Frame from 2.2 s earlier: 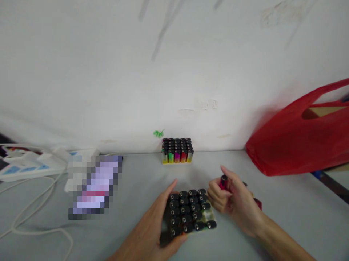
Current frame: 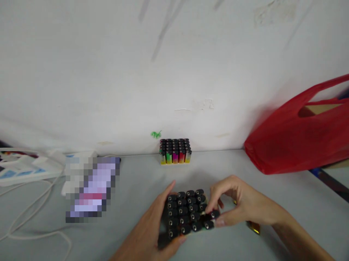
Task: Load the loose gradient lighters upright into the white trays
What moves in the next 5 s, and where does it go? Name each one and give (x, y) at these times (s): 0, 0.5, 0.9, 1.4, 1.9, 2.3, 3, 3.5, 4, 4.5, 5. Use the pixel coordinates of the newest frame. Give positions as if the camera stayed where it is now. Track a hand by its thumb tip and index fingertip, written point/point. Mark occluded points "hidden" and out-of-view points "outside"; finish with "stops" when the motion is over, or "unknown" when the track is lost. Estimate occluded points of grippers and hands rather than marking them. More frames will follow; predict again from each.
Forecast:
purple gradient lighter: (212, 216) (206, 215) stops
green gradient lighter: (236, 201) (236, 201) (236, 201) (220, 167) (219, 183) (215, 182) (220, 181) (215, 193) (214, 209) (215, 214) (214, 214)
red-gold gradient lighter: (247, 209) (247, 209) (247, 209) (247, 209) (247, 209) (247, 209) (247, 209) (247, 209) (247, 209) (247, 209) (223, 195)
red-gold gradient lighter: (254, 225) (254, 225) (254, 225) (254, 225) (254, 225) (254, 225) (254, 225) (254, 225) (254, 225) (254, 225) (234, 206)
right hand: (214, 227)/(207, 215) (216, 177)/(226, 185) (227, 186)/(246, 190) (217, 164)/(218, 170) (212, 168)/(224, 191) (209, 168)/(220, 191) (213, 169)/(223, 189) (212, 188)/(212, 191) (213, 212)/(209, 206) (236, 185)/(257, 195) (213, 192)/(221, 191)

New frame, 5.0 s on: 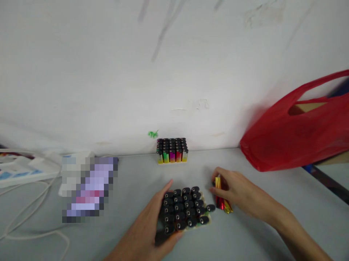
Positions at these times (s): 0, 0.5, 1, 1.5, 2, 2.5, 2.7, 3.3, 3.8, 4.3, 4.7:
white tray of lighters: (185, 210) (185, 210) (181, 216) stops
green gradient lighter: (209, 210) (210, 211) (208, 220) (207, 219) (208, 220) stops
red-gold gradient lighter: (219, 192) (216, 187) (220, 171) (222, 177) (218, 182) (218, 180) (218, 181) (222, 182) (209, 189) (205, 201) (207, 212)
red-gold gradient lighter: (226, 200) (222, 209) stops
left hand: (173, 227)/(171, 184) (172, 233)/(170, 180) (169, 240)/(171, 180) (171, 239)/(170, 179) (170, 238)/(171, 180) (171, 239)/(171, 181) (171, 238)/(172, 181) (172, 240)/(171, 182) (171, 239)/(171, 182) stops
right hand: (209, 189)/(217, 189) (204, 179)/(216, 183) (217, 168)/(215, 170) (215, 163)/(218, 183) (210, 168)/(223, 189) (213, 161)/(222, 187) (212, 162)/(220, 188) (214, 165)/(226, 187) (204, 178)/(204, 190) (202, 193)/(205, 199) (204, 195)/(208, 206)

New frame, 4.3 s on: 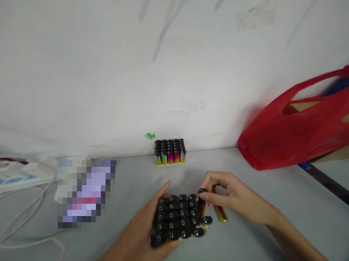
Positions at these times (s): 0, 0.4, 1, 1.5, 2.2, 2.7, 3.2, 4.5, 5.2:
white tray of lighters: (179, 218) (180, 218) (180, 218) (180, 218) (179, 207) stops
green gradient lighter: (207, 221) (208, 223) (207, 220) (206, 220) (203, 207) stops
red-gold gradient lighter: (202, 202) (205, 212) (204, 211) (205, 211) (200, 198) stops
red-gold gradient lighter: (220, 210) (220, 210) (220, 201) (211, 179) (217, 180) (216, 180) (216, 178) (214, 180) (209, 187)
left hand: (170, 239)/(169, 184) (170, 239)/(169, 184) (169, 238)/(169, 184) (170, 239)/(169, 184) (169, 224)/(164, 180) (169, 224)/(164, 180) (169, 225)/(164, 180) stops
right hand: (201, 194)/(204, 199) (202, 196)/(206, 207) (206, 194)/(216, 198) (202, 179)/(205, 190) (210, 167)/(223, 189) (210, 163)/(220, 188) (211, 164)/(218, 186) (210, 165)/(209, 187) (205, 179)/(200, 193)

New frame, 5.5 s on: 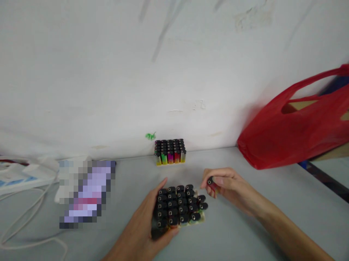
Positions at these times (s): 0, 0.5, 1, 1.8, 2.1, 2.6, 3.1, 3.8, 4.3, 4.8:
red-gold gradient lighter: (211, 184) (215, 190) (215, 216) (204, 216) stops
left hand: (169, 223)/(165, 182) (169, 223)/(165, 182) (169, 223)/(165, 182) (170, 223)/(165, 182) (171, 225)/(163, 181) (172, 223)/(161, 176) (173, 224)/(162, 177) (173, 223)/(168, 183) (177, 224)/(174, 193) (176, 225)/(174, 193)
right hand: (211, 179)/(202, 190) (211, 190)/(201, 189) (220, 220)/(209, 211) (209, 214)/(196, 191) (199, 247)/(182, 182) (191, 242)/(180, 189) (189, 241)/(182, 194) (180, 243)/(175, 188) (179, 238)/(178, 201) (179, 239)/(177, 200)

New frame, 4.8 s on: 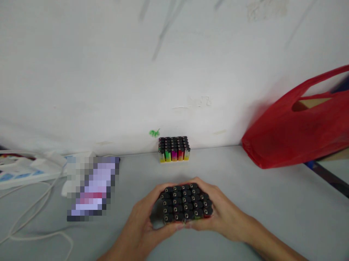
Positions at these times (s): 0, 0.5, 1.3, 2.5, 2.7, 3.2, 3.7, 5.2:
white tray of lighters: (185, 204) (185, 203) (186, 203) (185, 203) (187, 201) (219, 160) (221, 152) (201, 148)
red-gold gradient lighter: (207, 212) (207, 213) (207, 212) (207, 212) (209, 208) (235, 166) (236, 158) (212, 151)
left hand: (181, 222)/(178, 190) (181, 218)/(173, 183) (183, 218)/(172, 179) (181, 223)/(163, 175) (177, 221)/(163, 176) (167, 199)/(164, 173) (162, 193)/(159, 173) unknown
right hand: (184, 235)/(182, 196) (184, 235)/(180, 195) (183, 234)/(178, 192) (187, 231)/(180, 190) (190, 227)/(183, 189) (214, 171)/(216, 153) (216, 159)/(230, 143) (217, 157)/(221, 145)

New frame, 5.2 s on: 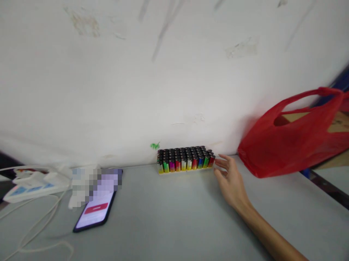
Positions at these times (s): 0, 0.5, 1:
right hand: (215, 167)/(218, 155) (218, 171)/(221, 158) (221, 172)/(222, 161)

